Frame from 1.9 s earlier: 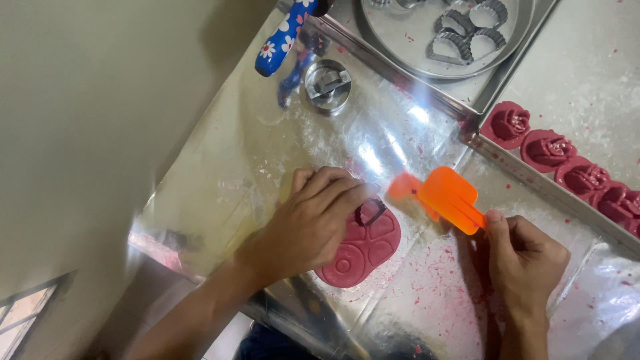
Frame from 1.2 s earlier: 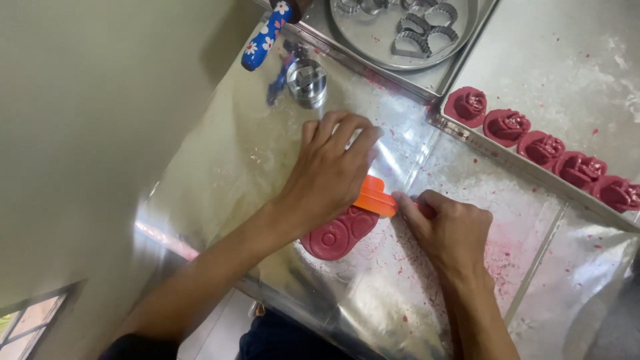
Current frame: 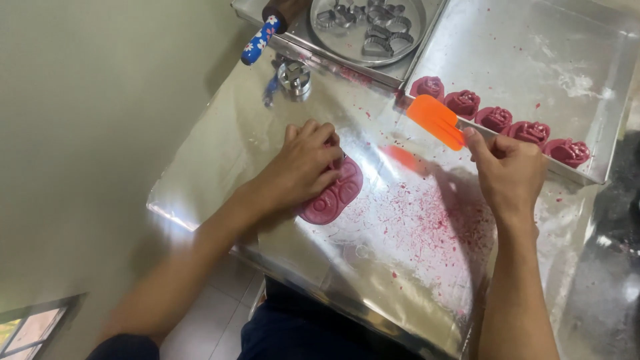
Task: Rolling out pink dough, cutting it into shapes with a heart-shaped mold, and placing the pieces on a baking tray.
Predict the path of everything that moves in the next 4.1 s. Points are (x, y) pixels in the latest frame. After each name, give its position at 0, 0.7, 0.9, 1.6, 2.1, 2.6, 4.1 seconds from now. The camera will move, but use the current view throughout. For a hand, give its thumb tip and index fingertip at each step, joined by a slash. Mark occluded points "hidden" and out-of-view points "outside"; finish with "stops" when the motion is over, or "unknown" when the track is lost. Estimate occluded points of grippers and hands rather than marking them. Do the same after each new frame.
orange plastic spatula: (448, 132) (444, 134) (442, 134) (399, 122) (368, 95) (375, 104) (375, 104)
small fluted metal cutter: (337, 160) (337, 157) (337, 155) (287, 107) (276, 100) stops
pink dough sheet with ring cutout: (332, 192) (332, 192) (332, 192) (332, 192) (332, 192) (332, 192) (318, 185)
left hand: (341, 172)/(338, 165) (332, 168)/(330, 165) (336, 163)/(332, 161) (293, 116)/(289, 104) (285, 113)/(273, 100) (296, 169)/(315, 137) (299, 158)/(308, 137)
right hand: (470, 130)/(492, 172) (464, 131)/(484, 175) (464, 132)/(479, 173) (412, 137)/(424, 137) (385, 112)/(392, 105) (373, 148)/(366, 139) (337, 149)/(331, 146)

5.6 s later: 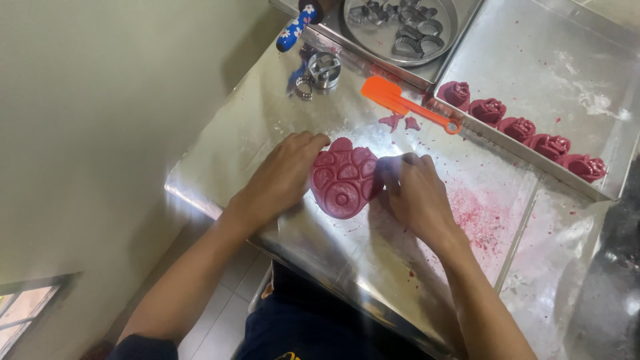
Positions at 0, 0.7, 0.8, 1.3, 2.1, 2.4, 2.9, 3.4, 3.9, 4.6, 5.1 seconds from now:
left hand: (303, 165)/(326, 151) (300, 160)/(321, 145) (301, 163)/(317, 149) (309, 169)/(318, 151) (325, 172)/(334, 155) (382, 126)/(394, 112) (336, 143)/(351, 134) (316, 205)/(335, 184) (324, 208)/(320, 211) (344, 164)/(347, 160) (337, 179)/(341, 172)
right hand: (382, 176)/(377, 173) (381, 168)/(388, 169) (381, 168)/(387, 166) (382, 171)/(382, 171) (381, 164)/(385, 158) (416, 128)/(417, 114) (417, 161)/(416, 151) (347, 225)/(360, 201) (353, 214)/(370, 203) (341, 172)/(353, 174) (359, 157)/(366, 161)

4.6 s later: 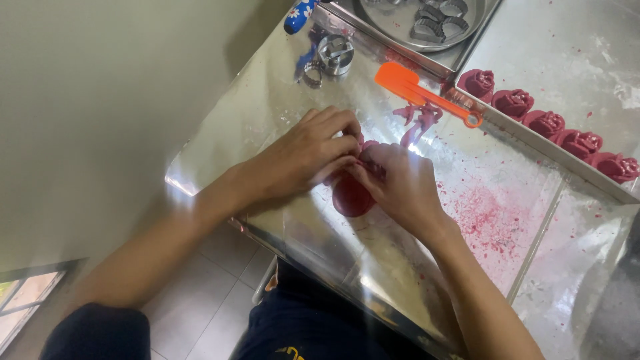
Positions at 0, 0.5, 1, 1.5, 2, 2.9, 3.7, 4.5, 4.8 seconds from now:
pink dough petal: hidden hidden hidden hidden hidden (371, 147) (375, 147) (490, 186) (490, 186)
left hand: (355, 160)/(358, 154) (346, 174)/(351, 166) (416, 124)/(423, 117) (407, 158)/(425, 114) (398, 130)/(416, 110) (373, 121)/(376, 116) (349, 137)/(364, 122) (344, 148)/(355, 143) (328, 158)/(339, 155)
right hand: (351, 166)/(363, 168) (371, 152)/(378, 156) (437, 117)/(434, 131) (436, 144)/(430, 112) (428, 138)/(442, 104) (423, 140)/(419, 130) (382, 144)/(377, 134) (420, 182)/(412, 169) (391, 171)/(387, 164)

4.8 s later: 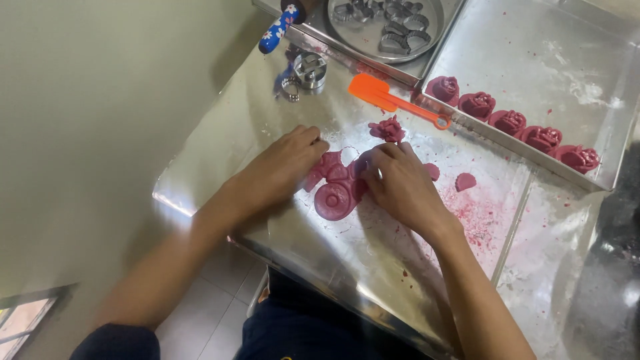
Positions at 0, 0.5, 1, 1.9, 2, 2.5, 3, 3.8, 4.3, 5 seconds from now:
pink dough petal: (357, 168) (358, 168) (473, 180) stops
pink dough petal: hidden hidden (417, 175) (438, 190) stops
pink dough petal: hidden hidden hidden (313, 178) (318, 175) hidden hidden (443, 163) stops
left hand: (309, 165)/(319, 161) (308, 164)/(327, 138) (439, 179)/(445, 153) (307, 190)/(317, 162) (308, 187)/(322, 169) (319, 188)/(315, 190) (305, 190)/(314, 189) (377, 165)/(396, 153) (322, 173)/(341, 154) (318, 161)/(345, 131)
right hand: (369, 173)/(365, 167) (365, 169)/(358, 163) (492, 172)/(501, 160) (359, 193)/(362, 189) (358, 192)/(366, 185) (401, 179)/(397, 167) (501, 181)/(506, 163) (440, 195)/(440, 187) (352, 179)/(350, 163) (336, 161)/(333, 150)

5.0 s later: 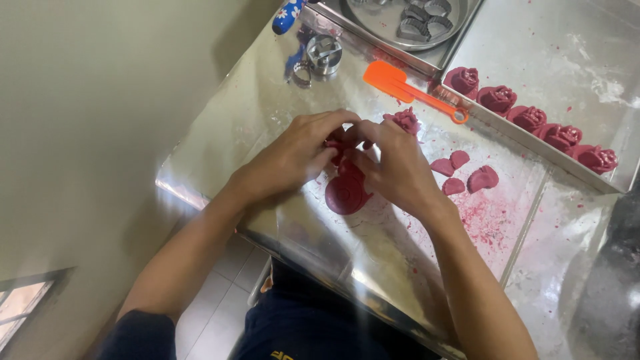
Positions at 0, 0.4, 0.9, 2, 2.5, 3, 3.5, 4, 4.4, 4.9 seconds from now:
pink dough sheet with ring cutout: (346, 186) (347, 191) (350, 194) (352, 203) (345, 193) (345, 195) (347, 194) (346, 196) (356, 192) (408, 148)
left hand: (335, 153)/(365, 122) (371, 129)/(394, 109) (341, 175)/(363, 161) (452, 163)/(458, 151) (331, 174)/(349, 170) (332, 185)/(351, 174) (345, 183)/(347, 181) (345, 189)/(354, 182) (358, 194)/(367, 193) (419, 149)/(424, 149)
right hand: (352, 153)/(349, 142) (431, 123)/(434, 101) (375, 173)/(370, 168) (521, 167)/(512, 165) (350, 216)/(353, 174) (368, 195)/(365, 187) (349, 218)/(367, 206) (374, 217)/(374, 212) (385, 225)/(380, 212) (450, 130)/(434, 132)

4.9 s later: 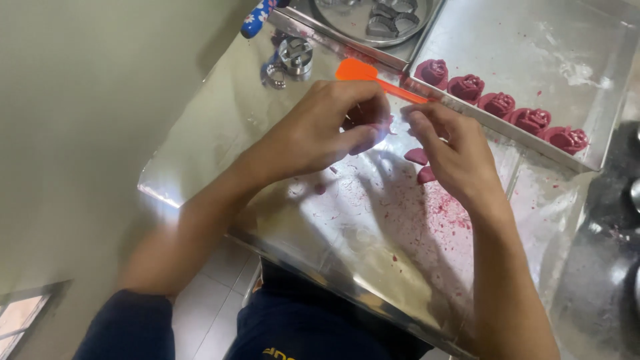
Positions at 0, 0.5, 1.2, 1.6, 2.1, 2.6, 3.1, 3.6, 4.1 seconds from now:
pink dough sheet with ring cutout: (368, 132) (484, 211) (512, 182) (509, 43) (457, 59) stops
left hand: (377, 132)/(381, 131) (492, 195)/(498, 194) (469, 148)/(476, 137) (504, 37)/(510, 36) (469, 52)/(457, 46) (448, 53)/(452, 45) (451, 37)/(453, 37) (328, 160)/(329, 152) (325, 186)/(320, 187)
right hand: (412, 115)/(400, 119) (491, 213)/(496, 212) (522, 177)/(517, 172) (517, 30)/(520, 34) (471, 51)/(474, 53) (462, 77)/(476, 43) (504, 48)/(513, 18) (384, 111)/(379, 92) (361, 132)/(367, 117)

